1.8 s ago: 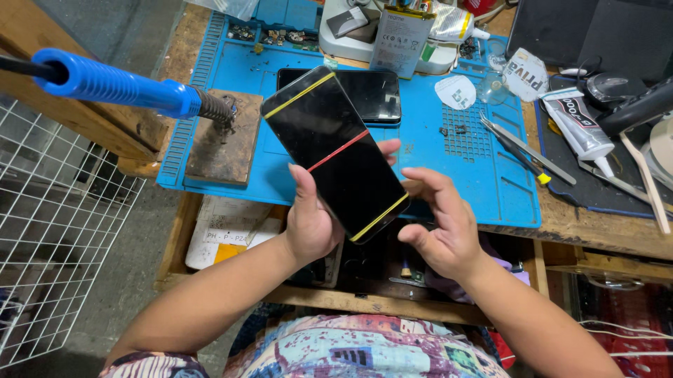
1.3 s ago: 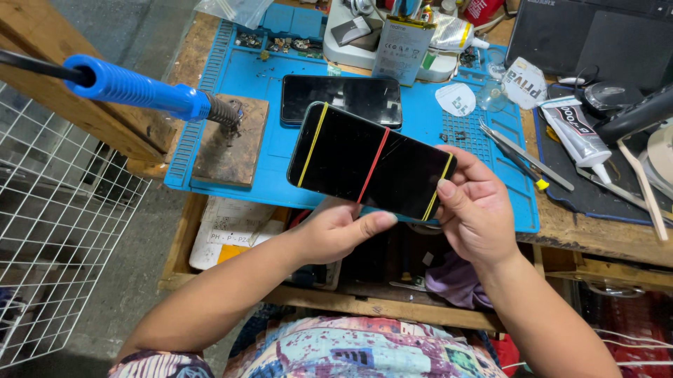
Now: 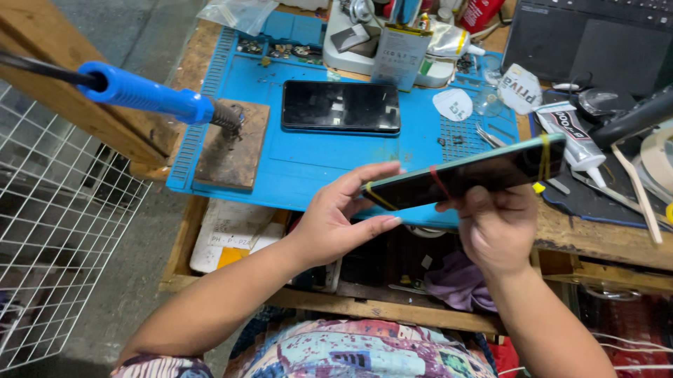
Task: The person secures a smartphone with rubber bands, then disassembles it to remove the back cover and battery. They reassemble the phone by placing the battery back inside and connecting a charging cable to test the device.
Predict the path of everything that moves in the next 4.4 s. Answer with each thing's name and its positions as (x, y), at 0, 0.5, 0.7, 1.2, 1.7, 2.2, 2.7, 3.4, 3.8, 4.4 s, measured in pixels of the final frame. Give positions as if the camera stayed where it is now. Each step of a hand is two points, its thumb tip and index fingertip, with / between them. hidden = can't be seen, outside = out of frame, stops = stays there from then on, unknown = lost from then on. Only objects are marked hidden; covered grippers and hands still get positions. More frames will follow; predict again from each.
smartphone wrapped in rubber bands: (452, 181) (478, 130) (451, 88) (416, 76) (539, 36) (466, 27) (426, 28) (406, 37) (407, 54) (407, 54)
black phone body with screen and circuit boards: (341, 106) (341, 106) (341, 106) (341, 106) (341, 106) (341, 106) (354, 108) (379, 135) (394, 142) (418, 149)
left hand: (389, 221)/(392, 170) (270, 240)/(277, 215) (122, 178)/(144, 167) (117, 146)/(119, 120) (277, 192)/(279, 160) (364, 151)/(340, 66) (365, 139)/(341, 80) (379, 170)/(357, 115) (396, 177)/(363, 133) (422, 180)/(379, 143)
right hand: (476, 187)/(474, 168) (493, 141)/(503, 128) (461, 102)/(471, 86) (429, 93)/(438, 71) (563, 46)/(591, 37) (478, 38)/(492, 21) (434, 36)/(444, 21) (420, 32)/(434, 13) (457, 109)/(488, 57) (465, 180)/(479, 143)

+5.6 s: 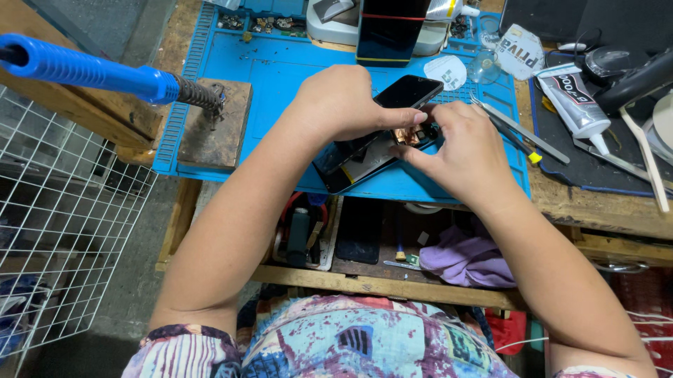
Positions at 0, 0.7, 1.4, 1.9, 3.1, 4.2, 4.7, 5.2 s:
black phone body with screen and circuit boards: (381, 113) (378, 114) (386, 122) hidden (194, 132) (266, 190) (339, 228) (324, 233)
phone back cover holding battery: (373, 160) (373, 160) (373, 160) (373, 160) (421, 114) (465, 43) (404, 142) (387, 151)
black plastic motherboard cover: hidden hidden hidden hidden hidden (507, 47) (435, 144) (420, 155)
left hand: (419, 124)/(349, 117) (418, 134)/(352, 116) (427, 83)/(384, 118) (356, 96)/(434, 106) (182, 199)/(252, 37) (295, 246)/(324, 131) (357, 281)/(371, 180) (347, 284)/(367, 182)
right hand: (403, 151)/(427, 124) (412, 139)/(423, 129) (434, 97)/(432, 78) (392, 111)/(370, 77) (411, 151)/(392, 86) (486, 88)/(514, 11) (420, 175)/(434, 105) (399, 115)/(397, 89)

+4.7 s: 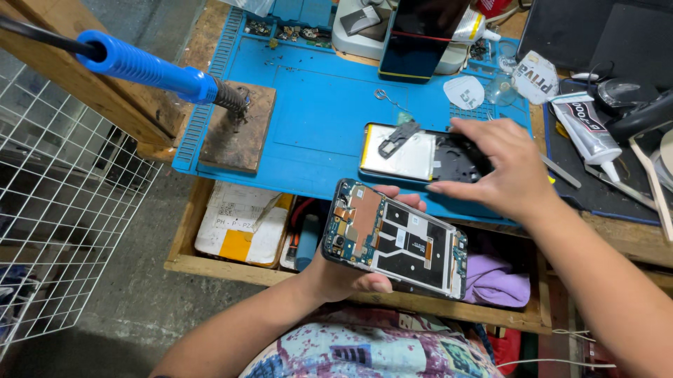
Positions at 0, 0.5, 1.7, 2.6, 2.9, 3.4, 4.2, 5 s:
black phone body with screen and circuit boards: (395, 239) (388, 242) (371, 237) (373, 230) (371, 218) (395, 186) (407, 176) (399, 168)
phone back cover holding battery: (426, 155) (409, 163) (409, 163) (396, 126) (392, 107) stops
black plastic motherboard cover: (459, 160) (443, 169) (443, 169) (424, 127) (422, 108) stops
metal SIM ejector pin: (382, 96) (382, 96) (356, 39) (265, 47) stops
left hand: (381, 291)/(392, 190) (370, 292)/(387, 192) (353, 283)/(370, 187) (358, 275)/(368, 184) (364, 262)/(362, 173) (392, 234)/(372, 131) (371, 214)/(354, 126) (368, 201)/(356, 126)
right hand: (437, 188)/(456, 121) (420, 128)/(420, 103) (359, 57)/(352, 38) (410, 158)/(409, 102) (410, 142)/(411, 81) (422, 232)/(422, 159) (437, 221)/(426, 159) (378, 206)/(362, 164)

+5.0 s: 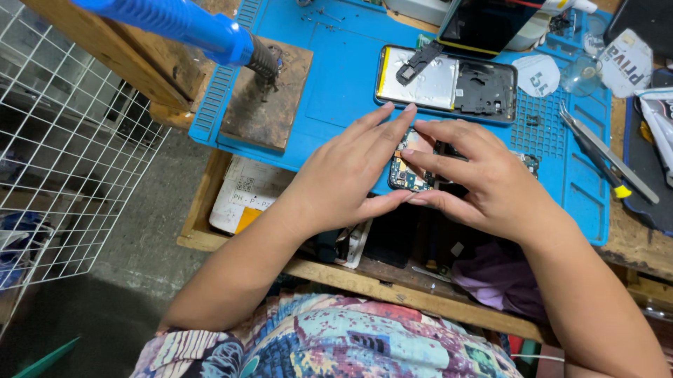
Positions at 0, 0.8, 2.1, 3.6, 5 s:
left hand: (408, 196)/(409, 109) (408, 195)/(408, 110) (414, 196)/(420, 161) (411, 190)/(413, 148) (396, 191)/(385, 136)
right hand: (419, 204)/(408, 154) (417, 198)/(418, 166) (520, 162)/(499, 138) (511, 213)/(514, 145) (416, 188)/(422, 129)

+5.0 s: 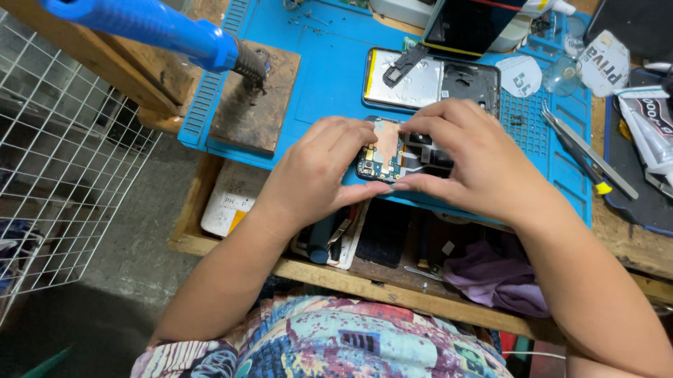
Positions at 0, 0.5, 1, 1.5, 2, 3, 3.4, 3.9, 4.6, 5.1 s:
left hand: (385, 189)/(373, 135) (382, 189)/(355, 93) (381, 189)/(352, 90) (379, 189)/(358, 107) (380, 189)/(365, 109) (375, 188)/(358, 111) (374, 190)/(362, 111) (374, 189)/(366, 115) (381, 185)/(380, 135) (381, 181)/(380, 139)
right hand: (404, 186)/(409, 127) (395, 183)/(366, 105) (391, 185)/(359, 108) (395, 182)/(373, 111) (383, 168)/(374, 105) (374, 169)/(373, 110) (375, 170)/(379, 117) (391, 169)/(367, 102) (425, 168)/(400, 136) (482, 158)/(487, 122)

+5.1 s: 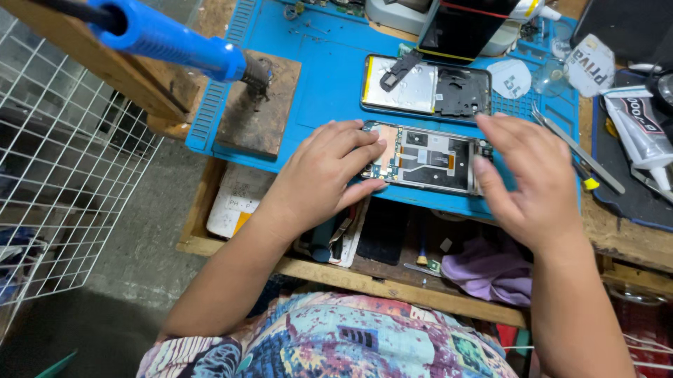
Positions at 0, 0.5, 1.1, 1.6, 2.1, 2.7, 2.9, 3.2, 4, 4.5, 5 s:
black plastic motherboard cover: (461, 92) (461, 92) (461, 92) (461, 92) (461, 92) (461, 92) (444, 92) (453, 94) (505, 58) (526, 52) (492, 92)
right hand: (476, 162)/(479, 127) (560, 141)/(561, 128) (550, 137)/(551, 125) (527, 141)/(529, 134) (523, 141)/(525, 136) (474, 122)/(454, 91) (471, 120)/(452, 88) (492, 113)/(466, 85) (530, 71)/(537, 57) (551, 75)/(558, 69) (520, 122)/(517, 110)

